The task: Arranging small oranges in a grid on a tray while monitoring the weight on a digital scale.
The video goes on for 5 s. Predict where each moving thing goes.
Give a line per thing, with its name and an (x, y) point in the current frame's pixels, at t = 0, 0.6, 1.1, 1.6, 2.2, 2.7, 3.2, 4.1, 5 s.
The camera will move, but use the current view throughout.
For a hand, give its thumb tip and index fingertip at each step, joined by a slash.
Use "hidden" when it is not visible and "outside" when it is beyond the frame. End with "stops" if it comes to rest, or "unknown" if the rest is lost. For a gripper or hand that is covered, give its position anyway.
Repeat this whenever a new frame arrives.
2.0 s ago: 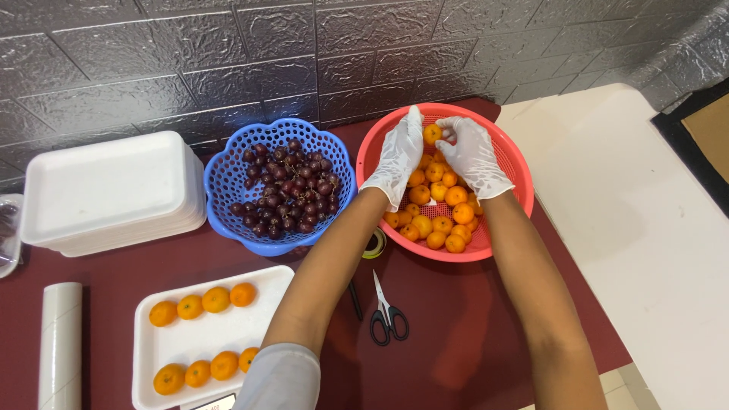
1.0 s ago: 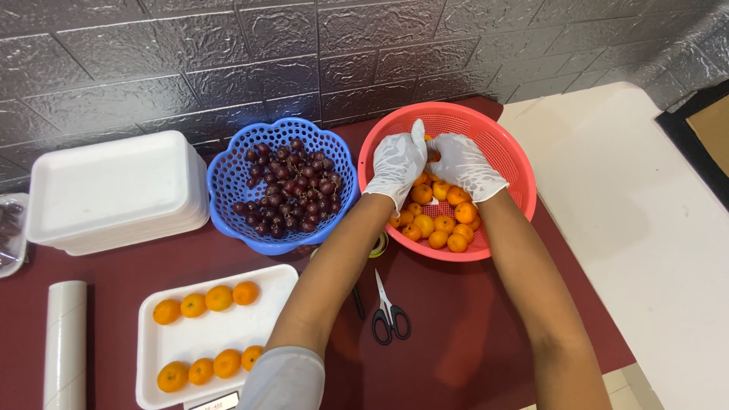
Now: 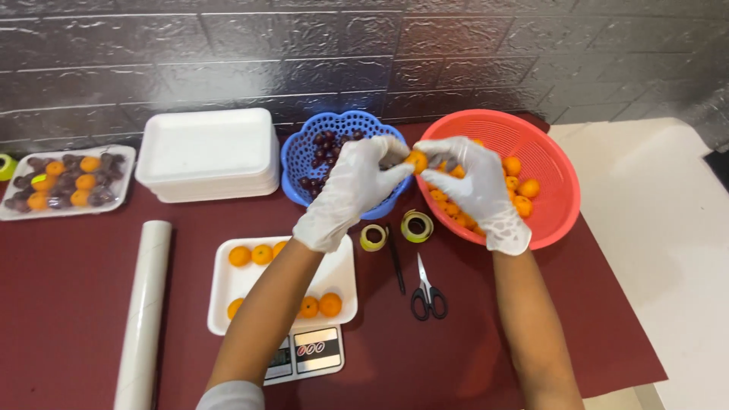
small orange: (417, 161) (326, 234) (324, 246) stops
left hand: (411, 172)/(410, 157) (322, 246)/(325, 220) (321, 262)/(320, 239) (327, 263)/(320, 242) (325, 262)/(320, 244) (324, 261)/(321, 243) (320, 259)/(316, 240) (310, 250)/(307, 231) (309, 250)/(307, 232)
right hand: (418, 176)/(417, 146) (329, 245)/(324, 221) (329, 255)/(320, 236) (330, 255)/(321, 237) (333, 257)/(322, 238) (332, 256)/(321, 237) (332, 256)/(318, 231) stops

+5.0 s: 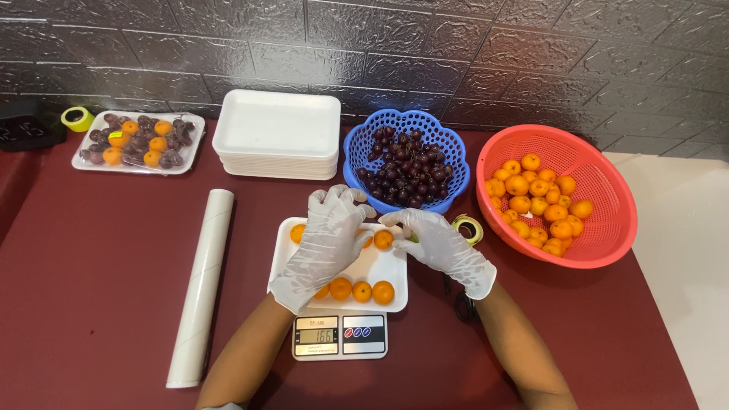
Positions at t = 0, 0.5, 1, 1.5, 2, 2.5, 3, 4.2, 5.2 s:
small orange: hidden hidden hidden hidden hidden hidden hidden (561, 178) (408, 225)
left hand: (366, 237)/(368, 219) (367, 231)/(366, 214) (364, 231)/(362, 214) (364, 232)/(363, 215) (400, 227)/(401, 212) (491, 205)/(492, 200) (531, 187)/(533, 187) (540, 189)/(559, 172) (392, 231)/(394, 222)
right hand: (391, 244)/(380, 217) (393, 243)/(383, 216) (393, 246)/(383, 220) (393, 247)/(383, 221) (459, 210)/(458, 185) (566, 204)/(560, 188) (569, 204)/(566, 186) (551, 195)/(562, 168) (412, 240)/(405, 211)

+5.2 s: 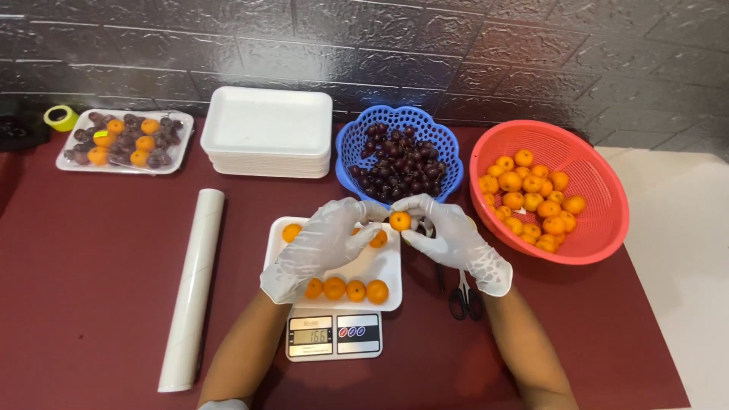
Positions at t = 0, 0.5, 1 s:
small orange: (400, 221) (384, 233) (384, 256)
left hand: (384, 227)/(386, 218) (374, 246)/(380, 215) (375, 261)/(376, 226)
right hand: (404, 236)/(397, 207) (389, 245)/(381, 222) (391, 271)/(382, 248)

